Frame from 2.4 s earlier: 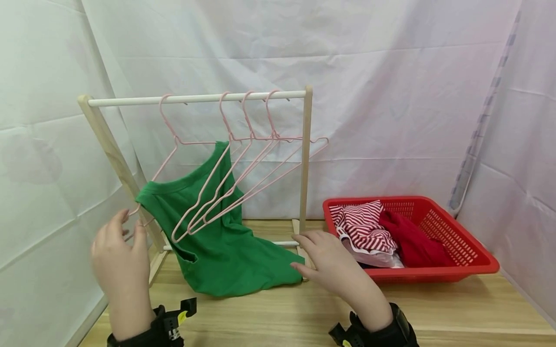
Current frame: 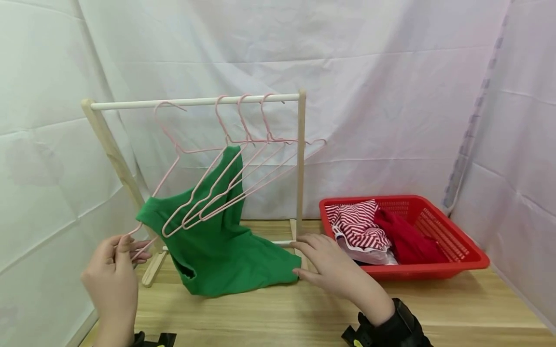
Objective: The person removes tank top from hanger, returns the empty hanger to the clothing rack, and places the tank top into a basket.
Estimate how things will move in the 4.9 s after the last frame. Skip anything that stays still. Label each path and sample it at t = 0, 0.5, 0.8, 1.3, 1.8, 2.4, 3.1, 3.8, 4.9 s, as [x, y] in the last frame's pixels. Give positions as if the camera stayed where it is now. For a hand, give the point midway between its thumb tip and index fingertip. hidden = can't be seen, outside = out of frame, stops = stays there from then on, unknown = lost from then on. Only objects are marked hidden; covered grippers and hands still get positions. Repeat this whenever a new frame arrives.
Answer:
green tank top: [215, 239] [215, 244] [217, 248] [222, 253] [227, 259] [238, 267] [243, 272] [246, 278] [256, 276]
pink wire hanger: [181, 155] [184, 172] [191, 180] [198, 190] [209, 204] [234, 223] [249, 231] [260, 233] [299, 231]
left hand: [128, 237] [132, 244] [137, 248] [146, 256] [150, 265] [166, 272] [170, 267] [179, 265] [218, 255]
right hand: [291, 259] [293, 261] [296, 255] [297, 255] [300, 245] [299, 238] [299, 260] [314, 275] [314, 241]

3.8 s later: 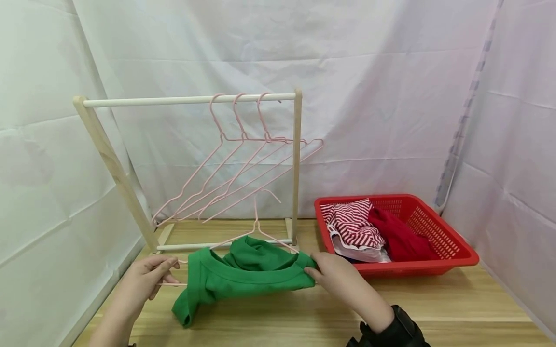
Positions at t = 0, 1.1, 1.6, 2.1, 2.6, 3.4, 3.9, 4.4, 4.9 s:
green tank top: [243, 277] [253, 275] [259, 270] [259, 264] [261, 260] [263, 255] [262, 265] [266, 272] [262, 279]
pink wire hanger: [256, 232] [296, 229] [305, 223] [314, 218] [327, 215] [333, 212] [328, 215] [317, 222] [309, 226]
left hand: [175, 264] [214, 255] [225, 248] [221, 236] [206, 230] [199, 230] [211, 233] [222, 235] [238, 265]
right hand: [310, 273] [310, 240] [312, 231] [321, 226] [330, 224] [335, 223] [330, 226] [325, 231] [319, 236]

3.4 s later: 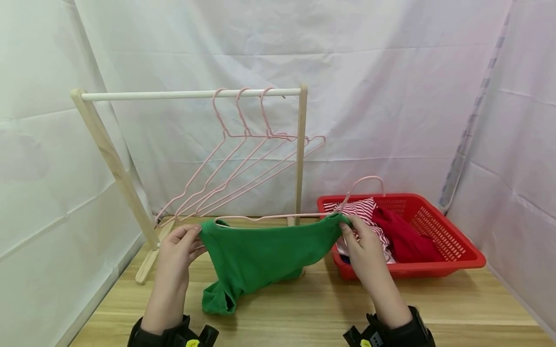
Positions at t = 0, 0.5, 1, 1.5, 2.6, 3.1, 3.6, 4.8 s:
green tank top: [265, 255] [264, 265] [268, 273] [264, 279] [263, 277] stops
pink wire hanger: [338, 212] [332, 215] [321, 222] [312, 226] [278, 209] [263, 204] [251, 202] [230, 194]
left hand: [199, 228] [212, 232] [224, 234] [239, 265] [192, 246] [175, 245] [162, 246] [142, 245]
right hand: [340, 223] [335, 226] [329, 231] [322, 236] [325, 232] [325, 231] [328, 230] [340, 230]

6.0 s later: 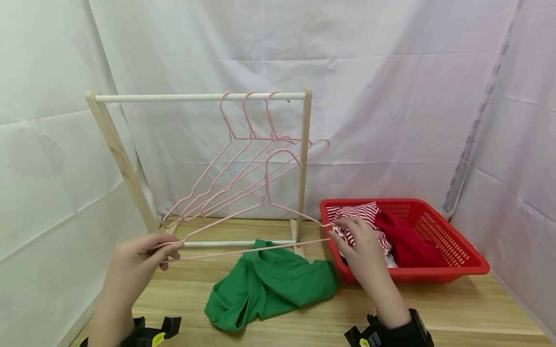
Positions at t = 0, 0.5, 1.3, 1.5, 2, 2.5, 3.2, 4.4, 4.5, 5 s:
pink wire hanger: [266, 204] [274, 202] [231, 212] [222, 212] [174, 176] [122, 162] [124, 162] [192, 133] [195, 133] [206, 138]
left hand: [177, 248] [186, 245] [121, 270] [111, 270] [97, 252] [76, 254] [81, 255] [138, 216] [141, 214] [151, 208]
right hand: [333, 229] [338, 227] [312, 235] [313, 240] [310, 255] [307, 259] [302, 262] [284, 256] stops

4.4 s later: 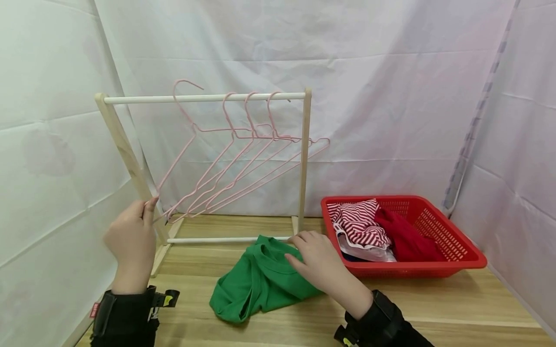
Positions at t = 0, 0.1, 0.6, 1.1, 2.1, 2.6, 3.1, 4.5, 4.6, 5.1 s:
pink wire hanger: [196, 133] [199, 133] [210, 138] stops
left hand: [147, 212] [149, 210] [158, 204] [159, 208] [151, 200] [158, 204] [196, 222] [223, 241] stops
right hand: [286, 251] [286, 251] [285, 248] [280, 245] [284, 240] [281, 247] [276, 255] [259, 277] stops

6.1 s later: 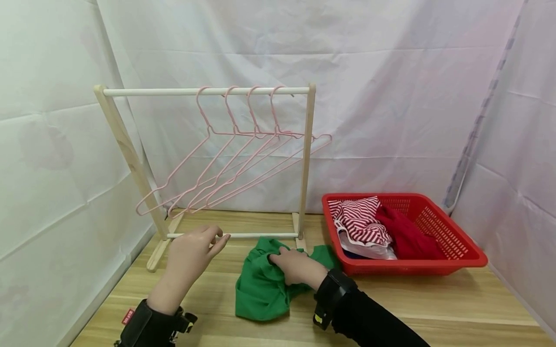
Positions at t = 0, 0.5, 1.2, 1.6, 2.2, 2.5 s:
green tank top: [271, 278] [277, 278] [281, 266] [284, 254] [300, 237] [317, 227]
left hand: [222, 239] [226, 240] [241, 242] [256, 244] [271, 240] [281, 235]
right hand: [276, 273] [282, 266] [290, 251] [294, 239] [316, 222] [333, 213]

